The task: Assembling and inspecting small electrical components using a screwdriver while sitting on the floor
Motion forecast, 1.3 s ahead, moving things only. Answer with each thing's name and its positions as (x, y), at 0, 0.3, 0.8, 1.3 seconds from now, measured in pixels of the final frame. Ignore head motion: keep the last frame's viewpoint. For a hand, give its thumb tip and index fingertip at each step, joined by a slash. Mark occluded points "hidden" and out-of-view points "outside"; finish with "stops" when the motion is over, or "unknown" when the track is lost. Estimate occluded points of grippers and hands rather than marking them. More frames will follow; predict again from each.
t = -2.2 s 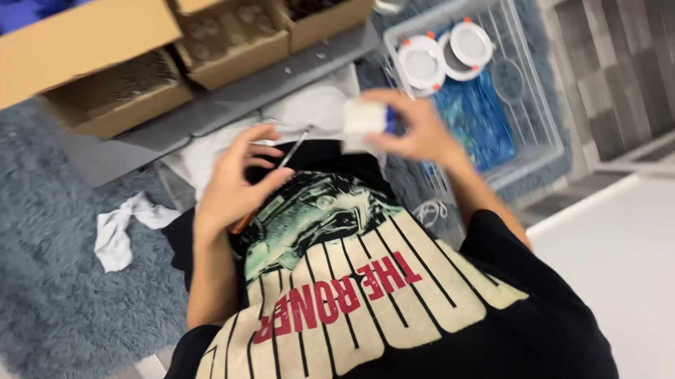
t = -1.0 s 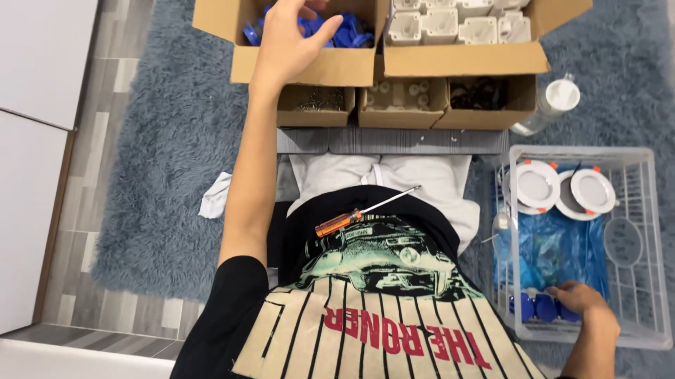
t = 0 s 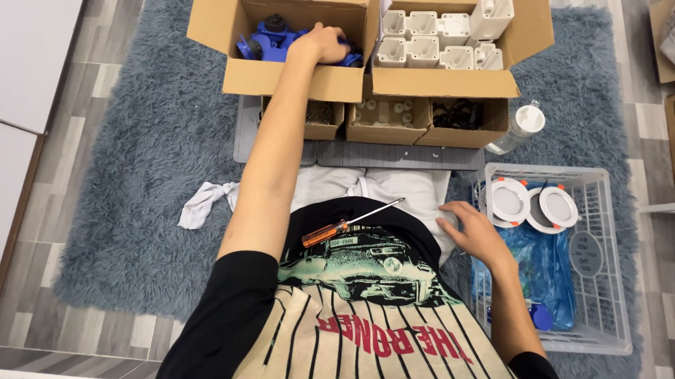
left hand: (344, 50)/(343, 38) (325, 58)/(336, 41) (322, 46)/(326, 40) (297, 33)/(301, 27)
right hand: (441, 222)/(441, 210) (439, 222)/(440, 211) (441, 220)/(443, 210) (508, 172)/(511, 168)

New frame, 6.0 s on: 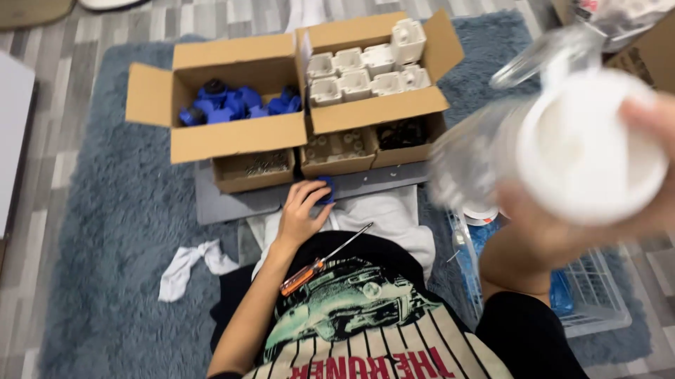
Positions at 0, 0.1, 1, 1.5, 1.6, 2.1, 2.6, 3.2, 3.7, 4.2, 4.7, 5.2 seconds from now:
clear bottle with white lid: (538, 153) (499, 122) (449, 136) stops
black rubber gasket ring: hidden hidden hidden hidden hidden hidden hidden (401, 135) (340, 198) (333, 196) (329, 187) (329, 190)
left hand: (329, 207)/(328, 192) (331, 205)/(330, 190) (333, 200)/(328, 181) (333, 198)/(325, 179) (333, 198)/(325, 179) (332, 199)/(320, 178) (331, 199)/(320, 179) (331, 199)/(317, 178) (337, 206)/(339, 202) (323, 205)/(325, 204) (319, 191)/(321, 191) (320, 192)/(323, 194)
right hand: (570, 130)/(539, 135) (527, 113)/(623, 59) (449, 136)/(471, 116) (456, 129)/(481, 108) (470, 106)/(495, 92) (397, 144)/(399, 144) (373, 123)/(394, 121) (410, 141)/(405, 130) (351, 196)/(346, 199) (345, 199)/(343, 198) (339, 186)/(337, 185) (337, 187)/(335, 187)

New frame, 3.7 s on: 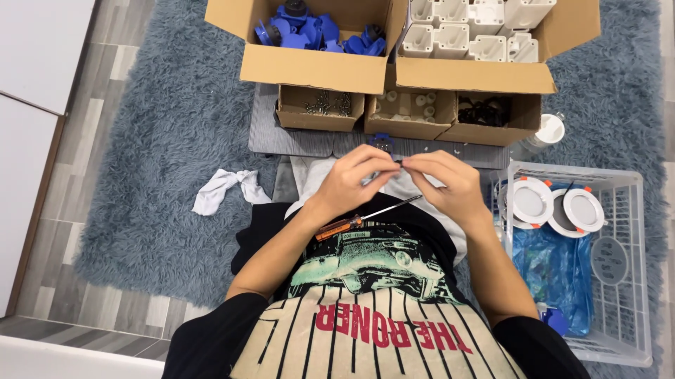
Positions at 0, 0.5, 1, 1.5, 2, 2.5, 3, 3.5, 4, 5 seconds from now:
black rubber gasket ring: (400, 163) (389, 158) (384, 148) (383, 151) (383, 149) (383, 149) hidden hidden hidden hidden
left hand: (394, 171)/(398, 167) (376, 165)/(379, 164) (372, 149)/(375, 150) (372, 151)/(375, 153) (374, 152)/(374, 153) (374, 156)/(372, 158) (382, 163)/(373, 139) (381, 161)/(372, 138) stops
right hand: (412, 164)/(406, 166) (400, 166)/(399, 164) (395, 149)/(393, 148) (393, 150)/(391, 150) (391, 152)/(392, 152) (393, 155)/(392, 156) (394, 156)/(393, 155) (393, 156)/(393, 156) (394, 159)/(394, 159) (401, 143)/(400, 139)

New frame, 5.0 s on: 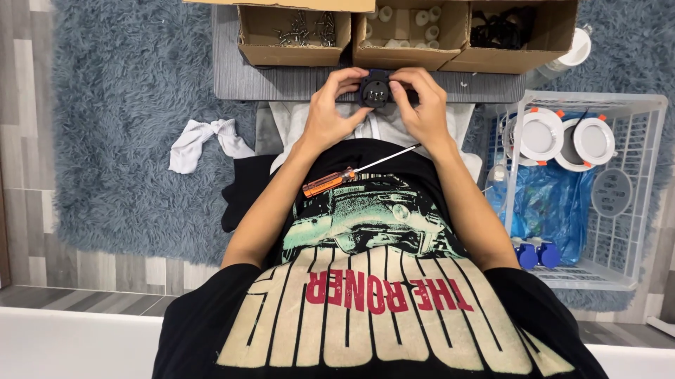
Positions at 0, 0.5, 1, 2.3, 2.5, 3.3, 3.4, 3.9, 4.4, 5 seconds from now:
blue socket cap with black core: (376, 91) (374, 98) (376, 111) (342, 94) (340, 94) (360, 136) (365, 138) (368, 138) (341, 126) (326, 122)
white plastic socket housing: outside outside outside outside outside (363, 151) (365, 153) (369, 153) (345, 118) (343, 117)
left hand: (369, 111)/(359, 74) (370, 114)/(367, 81) (365, 105)/(367, 96) (337, 107)/(334, 65) (337, 110)/(333, 65) (369, 162)/(357, 121) (372, 161)/(365, 124) (373, 162)/(371, 124) (362, 132)/(355, 80) (349, 126)/(342, 83)
right hand: (393, 86)/(392, 80) (390, 90)/(390, 86) (391, 102)/(392, 99) outside outside (364, 159)/(375, 114) (366, 157)/(375, 115) (370, 152)/(380, 114) (351, 139)/(355, 107) (381, 47)/(388, 44)

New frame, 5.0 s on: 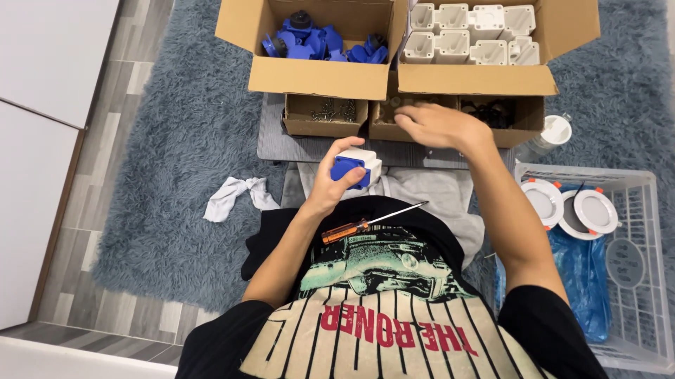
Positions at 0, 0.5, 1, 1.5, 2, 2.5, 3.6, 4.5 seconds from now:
blue socket cap with black core: (349, 172) (351, 171) (352, 170) (351, 169) (349, 169) (349, 166) (354, 172) (375, 187)
white plastic socket housing: (363, 163) (365, 163) (367, 162) (366, 160) (365, 161) (364, 158) (365, 161) (376, 170)
small white threaded plug: hidden hidden hidden hidden hidden (395, 143) (384, 169) (397, 175)
left hand: (367, 174)/(363, 143) (371, 175)/(367, 146) (371, 174)/(366, 146) (368, 171)/(364, 145) (365, 169)/(362, 145) (363, 163)/(361, 144) (372, 173)/(368, 149) (396, 197)/(379, 157)
right hand: (394, 117)/(401, 117) (386, 107)/(399, 104) (397, 102)/(409, 106) (406, 123)/(401, 115) (400, 117)/(393, 112) (399, 148)/(391, 138) (383, 176)/(384, 166) (391, 175)/(394, 171)

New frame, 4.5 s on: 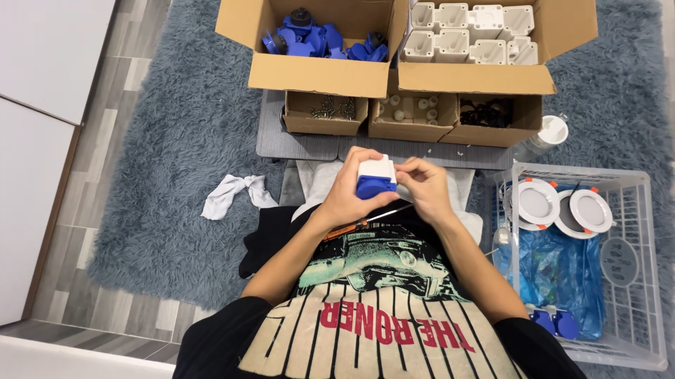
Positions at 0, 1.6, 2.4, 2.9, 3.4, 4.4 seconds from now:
blue socket cap with black core: (374, 186) (372, 168) (371, 168) (368, 167) (376, 158) (377, 152)
white plastic socket housing: (377, 169) (374, 156) (373, 157) (372, 156) (374, 167) (373, 163)
small white threaded plug: (397, 175) (391, 165) (389, 164) (388, 162) hidden hidden
left hand: (395, 197)/(379, 157) (393, 176)/(378, 145) (392, 175)/(377, 145) (390, 173)/(377, 146) (389, 181)/(377, 142) (383, 168)/(371, 138)

